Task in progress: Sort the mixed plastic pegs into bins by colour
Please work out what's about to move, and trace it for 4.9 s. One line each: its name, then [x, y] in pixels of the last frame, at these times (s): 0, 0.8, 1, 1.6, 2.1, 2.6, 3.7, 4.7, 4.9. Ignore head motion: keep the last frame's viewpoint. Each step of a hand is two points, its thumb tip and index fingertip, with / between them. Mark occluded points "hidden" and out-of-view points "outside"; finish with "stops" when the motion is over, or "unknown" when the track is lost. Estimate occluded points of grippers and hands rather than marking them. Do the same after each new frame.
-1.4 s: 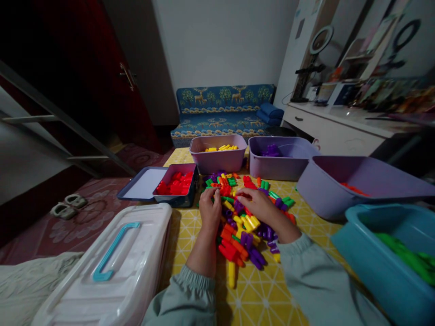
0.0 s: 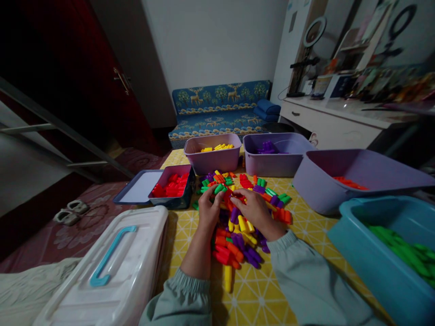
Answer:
red peg cluster: hidden [226, 192] [226, 190] [201, 179] [173, 180] hidden hidden hidden hidden
orange peg piece: hidden hidden hidden hidden hidden hidden hidden [234, 195] [258, 171]
left hand: [221, 192]/[220, 186] [231, 199]/[228, 189] [224, 194]/[223, 189] [199, 184]/[195, 182] [168, 182]/[175, 179] [229, 195]/[226, 187] [233, 204]/[238, 202] [229, 193]/[226, 193] [228, 192]/[226, 192]
right hand: [233, 198]/[232, 194] [237, 195]/[234, 189] [242, 191]/[239, 189] [241, 196]/[238, 195] [241, 197]/[237, 196] [240, 196]/[237, 195] [241, 195]/[237, 195] [237, 191]/[234, 193] [259, 174]/[258, 172]

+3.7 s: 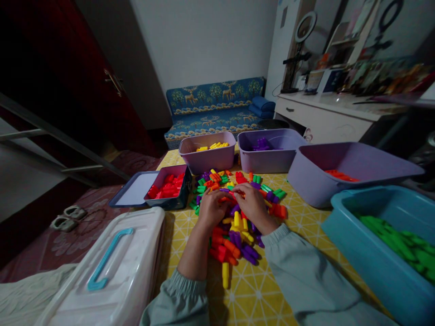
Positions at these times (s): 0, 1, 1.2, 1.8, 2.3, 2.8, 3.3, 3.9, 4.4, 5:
orange peg piece: hidden [229, 193] [252, 168] hidden hidden hidden hidden hidden hidden hidden
orange peg cluster: hidden hidden [252, 198] [252, 198] [250, 197] [234, 190] [238, 183] [339, 154] hidden hidden
left hand: [229, 202]/[234, 199] [224, 191]/[221, 191] [223, 190]/[221, 190] [221, 191]/[221, 191] [228, 207]/[234, 199] [230, 193]/[229, 186] [221, 190]/[222, 188] [218, 193]/[220, 191] [221, 195]/[223, 193] [226, 195]/[225, 188]
right hand: [237, 193]/[232, 192] [232, 189]/[229, 190] [253, 170]/[252, 169] [292, 155]/[287, 154] [254, 206]/[250, 194] [231, 190]/[232, 187] [237, 188]/[243, 188] [336, 156]/[323, 150] [231, 198]/[228, 187] [228, 197]/[221, 188]

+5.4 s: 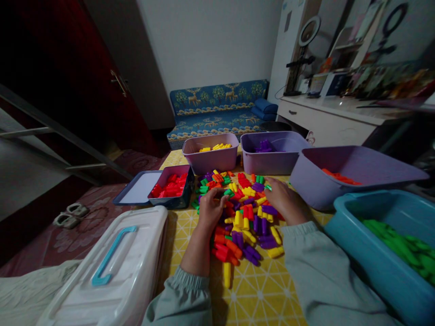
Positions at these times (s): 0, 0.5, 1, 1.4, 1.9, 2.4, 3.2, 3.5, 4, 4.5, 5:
green peg piece: [267, 187] [265, 184] [233, 188] [232, 188] [246, 173] hidden hidden hidden hidden hidden hidden
green peg piece: [228, 193] [229, 192] [228, 191] [227, 193] [226, 193] [226, 193] [238, 185] [427, 166] hidden hidden hidden
purple peg piece: hidden hidden hidden hidden hidden hidden hidden hidden hidden [246, 190] [230, 191]
left hand: [227, 196]/[226, 194] [227, 195]/[226, 191] [227, 190]/[226, 188] [226, 189]/[226, 188] [220, 188]/[221, 189] [222, 188]/[223, 189] [223, 188]/[225, 190] [221, 187]/[224, 190] [207, 190]/[207, 187] [218, 193]/[215, 191] [225, 190]/[227, 188]
right hand: [268, 189]/[264, 180] [265, 186]/[261, 181] [231, 188]/[235, 184] [227, 190]/[228, 182] [244, 174]/[246, 171] outside/[399, 140] [236, 189]/[237, 184] [414, 166]/[395, 140] [262, 173]/[261, 172] [244, 187]/[248, 186] [234, 184]/[231, 182]

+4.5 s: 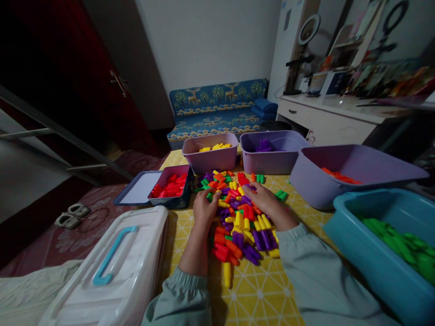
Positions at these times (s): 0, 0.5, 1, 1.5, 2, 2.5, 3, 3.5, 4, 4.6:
orange peg cluster: hidden [238, 195] [237, 189] [234, 189] [243, 184] [338, 161] hidden hidden hidden hidden
purple peg piece: [246, 189] [230, 190] [226, 192] [229, 198] [223, 197] hidden hidden hidden hidden hidden
left hand: [218, 192]/[215, 191] [225, 190]/[227, 187] [231, 196]/[225, 186] [227, 195]/[227, 191] [222, 193]/[225, 188] [220, 192]/[224, 190] [227, 196]/[226, 192] [217, 198]/[223, 191] [234, 224]/[246, 213] [229, 190]/[226, 197]
right hand: [244, 187]/[248, 186] [234, 183]/[231, 182] [233, 195]/[232, 182] [233, 190]/[232, 191] [240, 187]/[242, 186] [329, 156]/[324, 151] [246, 199]/[239, 195] [245, 202]/[236, 195] [244, 205]/[240, 201] [235, 187]/[230, 182]

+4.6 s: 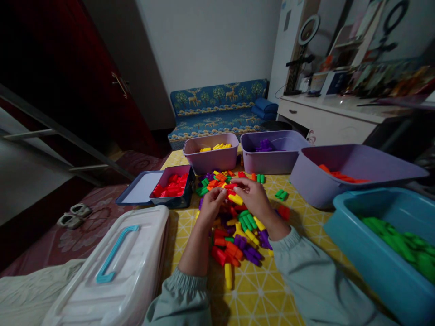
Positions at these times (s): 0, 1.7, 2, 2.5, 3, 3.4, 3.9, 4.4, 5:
red peg cluster: [228, 188] [215, 188] [199, 181] hidden hidden hidden hidden hidden hidden
red peg cluster: [220, 237] [220, 237] [220, 237] [220, 237] [220, 237] [220, 237] [213, 243] [231, 189] [224, 188]
left hand: [229, 190]/[227, 196] [203, 181]/[215, 180] [186, 178]/[196, 175] [168, 182]/[163, 181] [193, 178]/[189, 173] [218, 196]/[218, 194] [217, 194]/[216, 193] [234, 196]/[230, 186] [228, 190]/[226, 188]

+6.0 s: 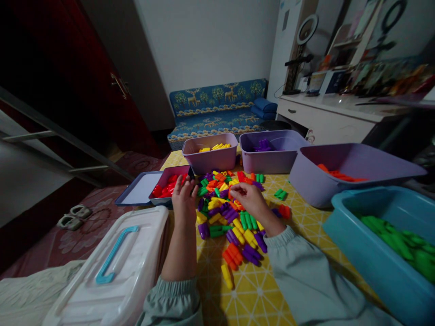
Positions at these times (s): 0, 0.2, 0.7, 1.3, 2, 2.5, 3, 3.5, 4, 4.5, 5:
green peg cluster: [248, 221] [248, 221] [247, 226] [245, 233] [279, 149] hidden hidden hidden hidden hidden hidden
left hand: [189, 181]/[186, 177] [223, 194]/[222, 192] [233, 214]/[234, 200] [233, 214]/[233, 201] [231, 206]/[232, 201] [232, 206]/[232, 202] [210, 190]/[212, 187] [221, 172]/[215, 167] [224, 181]/[221, 177] [236, 176]/[232, 168] [237, 180]/[233, 179]
right hand: [231, 192]/[230, 191] [242, 196]/[242, 197] [248, 223]/[244, 207] [246, 240]/[242, 221] [278, 158]/[282, 153] [433, 169]/[395, 130] [239, 184]/[241, 173] [233, 201]/[234, 187] [234, 194]/[236, 190] [251, 180]/[247, 193] [250, 181]/[248, 192]

